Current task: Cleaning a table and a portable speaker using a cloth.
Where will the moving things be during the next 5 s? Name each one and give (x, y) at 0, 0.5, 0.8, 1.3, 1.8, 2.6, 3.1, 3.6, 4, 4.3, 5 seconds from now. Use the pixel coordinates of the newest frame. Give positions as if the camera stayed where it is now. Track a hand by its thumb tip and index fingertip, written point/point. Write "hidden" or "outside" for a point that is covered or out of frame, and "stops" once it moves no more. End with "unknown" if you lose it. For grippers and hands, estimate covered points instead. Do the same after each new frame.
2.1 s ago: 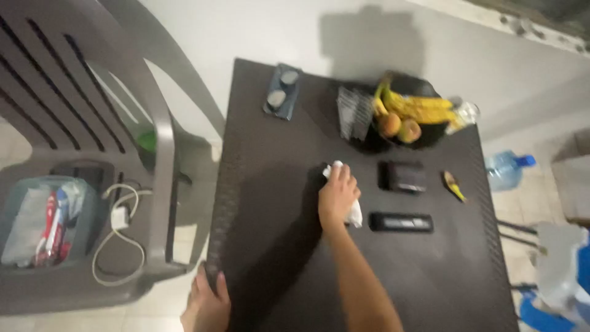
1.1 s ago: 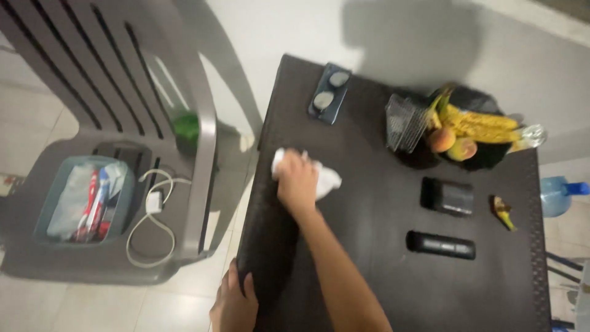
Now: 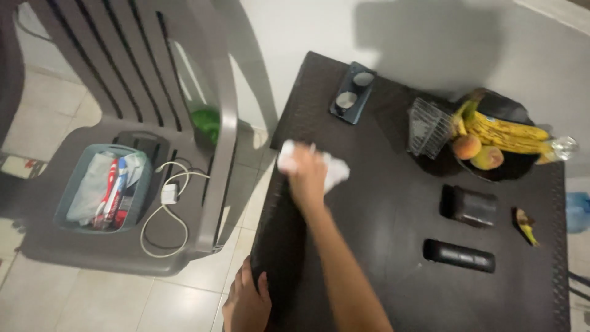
white cloth: (313, 166) (344, 287) (343, 275) outside outside outside outside outside (414, 321) outside outside
left hand: (262, 274)/(245, 258) (265, 279)/(247, 266) (265, 281)/(247, 270) (266, 279)/(247, 271) (266, 290)/(247, 277) outside/(227, 318) outside/(361, 298) outside/(390, 301) outside/(379, 302) outside/(379, 305) outside/(378, 307)
right hand: (290, 167)/(288, 159) (322, 291)/(314, 288) (318, 271)/(317, 273) outside outside outside outside outside (405, 317)/(410, 299) outside outside

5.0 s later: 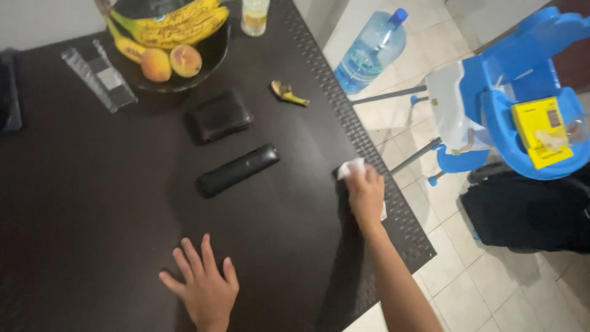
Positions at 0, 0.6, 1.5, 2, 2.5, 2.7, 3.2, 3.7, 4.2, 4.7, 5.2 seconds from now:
white cloth: (361, 184) (345, 232) (357, 173) (310, 274) (317, 175) (308, 298) (320, 225) (389, 266) outside (422, 279) (426, 272)
left hand: (223, 263)/(202, 243) (223, 265)/(202, 246) (222, 263)/(201, 244) (225, 269)/(203, 248) (223, 268)/(202, 247) (225, 268)/(204, 245) (217, 270)/(195, 250) (215, 279)/(188, 254) outside/(279, 307) outside/(253, 302) outside/(247, 305)
right hand: (348, 179)/(346, 170) (335, 235)/(335, 229) (345, 159)/(349, 150) (299, 275)/(292, 263) (312, 174)/(310, 159) (300, 290)/(300, 281) (311, 222)/(310, 202) (382, 258)/(382, 244) outside (418, 273)/(421, 267) (418, 269)/(421, 264)

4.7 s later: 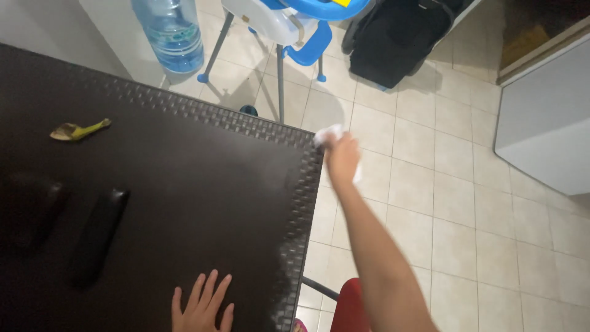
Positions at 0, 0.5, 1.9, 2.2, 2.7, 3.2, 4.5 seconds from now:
white cloth: (336, 148) (333, 140) (297, 190) (294, 206) (304, 155) outside (275, 247)
left hand: (229, 305)/(227, 274) (231, 310)/(226, 280) (235, 300)/(232, 269) (237, 295)/(233, 264) (236, 288)/(233, 258) (225, 287)/(223, 258) (224, 300)/(223, 268)
right hand: (331, 146)/(330, 139) (326, 143)/(326, 137) (294, 195)/(292, 188) (294, 209)/(292, 202) (289, 147)/(296, 144) outside (272, 255)/(273, 248)

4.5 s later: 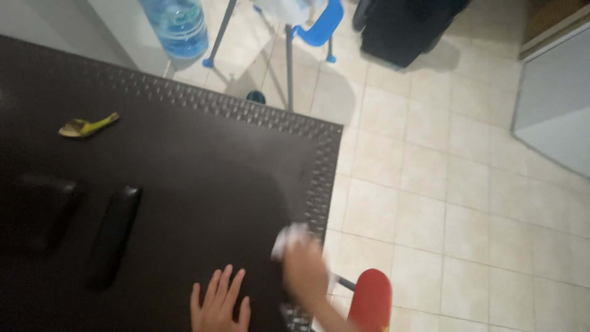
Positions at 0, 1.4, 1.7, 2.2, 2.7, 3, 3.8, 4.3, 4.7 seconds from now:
white cloth: (294, 243) outside outside outside outside outside outside (479, 76) (384, 23)
left hand: (245, 298)/(242, 265) (240, 283)/(239, 261) outside outside outside outside outside/(579, 184) (469, 59)/(451, 66) (376, 14)/(367, 19)
right hand: (292, 252)/(292, 244) outside outside outside outside outside outside (516, 60)/(506, 54) outside

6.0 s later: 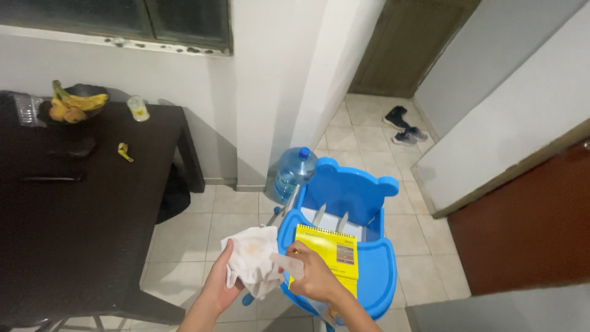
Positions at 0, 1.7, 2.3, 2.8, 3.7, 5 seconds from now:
white cloth: (253, 260) (101, 301) outside (47, 323) outside (90, 331)
left hand: (230, 240)/(251, 239) (93, 317)/(94, 303) outside outside outside outside
right hand: (291, 286)/(285, 267) (284, 256)/(284, 244) outside (43, 316)/(47, 311) outside outside

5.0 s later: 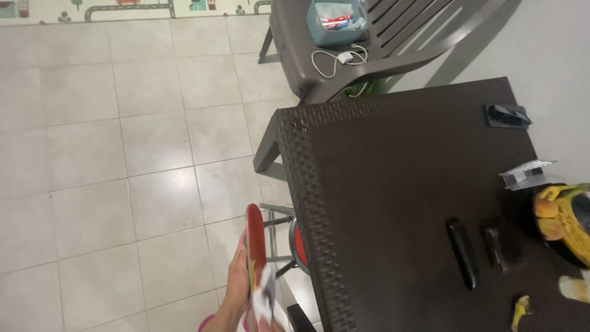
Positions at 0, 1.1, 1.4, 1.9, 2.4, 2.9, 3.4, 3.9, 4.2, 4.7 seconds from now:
white cloth: (265, 295) (271, 260) (285, 248) (313, 222) (293, 138) (335, 303) outside (332, 309) outside outside
left hand: (241, 245)/(247, 230) (246, 245)/(253, 231) (252, 240)/(257, 227) (245, 244)/(246, 233) (246, 241)/(247, 232) (264, 247)/(239, 229) (276, 304)/(257, 273) outside/(271, 310) outside outside
right hand: (265, 315)/(262, 308) (269, 272)/(267, 268) unknown

